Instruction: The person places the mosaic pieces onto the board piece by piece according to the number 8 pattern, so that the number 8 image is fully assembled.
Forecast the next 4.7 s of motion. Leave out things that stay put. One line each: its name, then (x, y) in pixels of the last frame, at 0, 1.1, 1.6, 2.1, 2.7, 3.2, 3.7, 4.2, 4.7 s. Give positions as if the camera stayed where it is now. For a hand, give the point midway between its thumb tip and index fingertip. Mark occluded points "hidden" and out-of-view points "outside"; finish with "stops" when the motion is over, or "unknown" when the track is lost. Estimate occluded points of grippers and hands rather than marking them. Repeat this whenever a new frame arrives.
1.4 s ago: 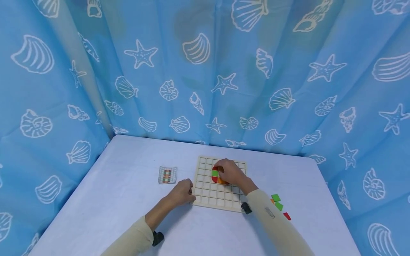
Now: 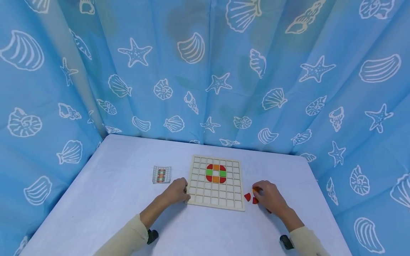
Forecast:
orange square tile: (256, 191) (219, 183) (216, 184) stops
red quarter-circle tile: (247, 197) (247, 197) (247, 197) (247, 197) (248, 196) (248, 196) (250, 193) (249, 194) (241, 183)
right hand: (253, 188) (218, 181) (215, 182) (214, 183) (237, 179) (246, 194) (247, 192) (246, 192) (238, 182)

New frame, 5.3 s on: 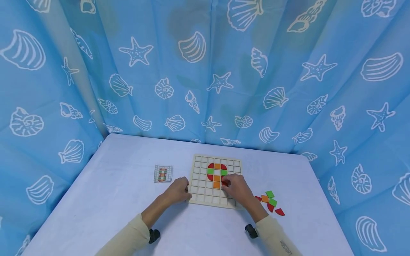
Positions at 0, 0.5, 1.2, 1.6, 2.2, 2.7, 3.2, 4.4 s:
green square tile: (270, 194) (270, 194) (270, 194) (270, 194) (271, 194) (270, 192) (269, 192) (224, 192)
right hand: (223, 181) (222, 181) (224, 181) (252, 179) (269, 191) (267, 190) (265, 190) (222, 189)

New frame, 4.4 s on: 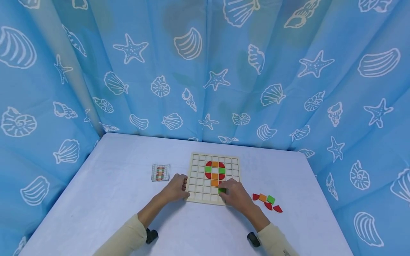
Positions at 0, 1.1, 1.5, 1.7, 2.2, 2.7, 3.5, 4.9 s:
red quarter-circle tile: (256, 197) (256, 197) (255, 195) (253, 194) (252, 191) (229, 194) (222, 197) (222, 199)
right hand: (220, 187) (250, 191) (253, 193) (252, 193) (248, 188) (227, 192) (221, 195) (261, 195)

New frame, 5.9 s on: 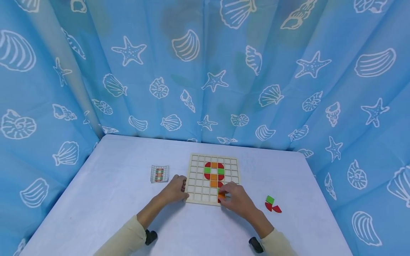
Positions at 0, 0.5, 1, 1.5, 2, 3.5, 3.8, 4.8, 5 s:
orange square tile: (221, 196) (214, 198) stops
red quarter-circle tile: (268, 207) (268, 207) (268, 207) (268, 206) (268, 205) (258, 201) (224, 194) (207, 197) (206, 197)
right hand: (220, 193) (212, 194) (212, 197) (237, 187) (270, 203) (255, 197) (223, 192) (204, 195) (205, 195)

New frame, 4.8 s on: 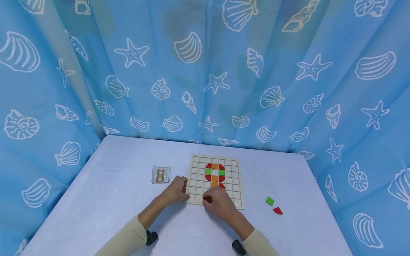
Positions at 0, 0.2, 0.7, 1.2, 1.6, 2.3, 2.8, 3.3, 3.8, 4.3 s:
green square tile: (270, 201) (270, 201) (270, 201) (270, 201) (270, 201) (267, 200) (257, 196) (222, 190) (209, 190) (208, 191)
right hand: (205, 196) (206, 196) (205, 195) (219, 187) (263, 192) (265, 197) (254, 192) (219, 187) (207, 189) (206, 189)

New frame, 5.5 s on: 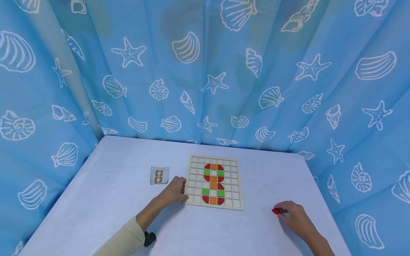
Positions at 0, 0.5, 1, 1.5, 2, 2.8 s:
red quarter-circle tile: (276, 211) (273, 207) (273, 210) (274, 206) (271, 206) (214, 185)
right hand: (275, 209) (271, 202) (270, 207) (273, 206) (267, 205) (214, 183)

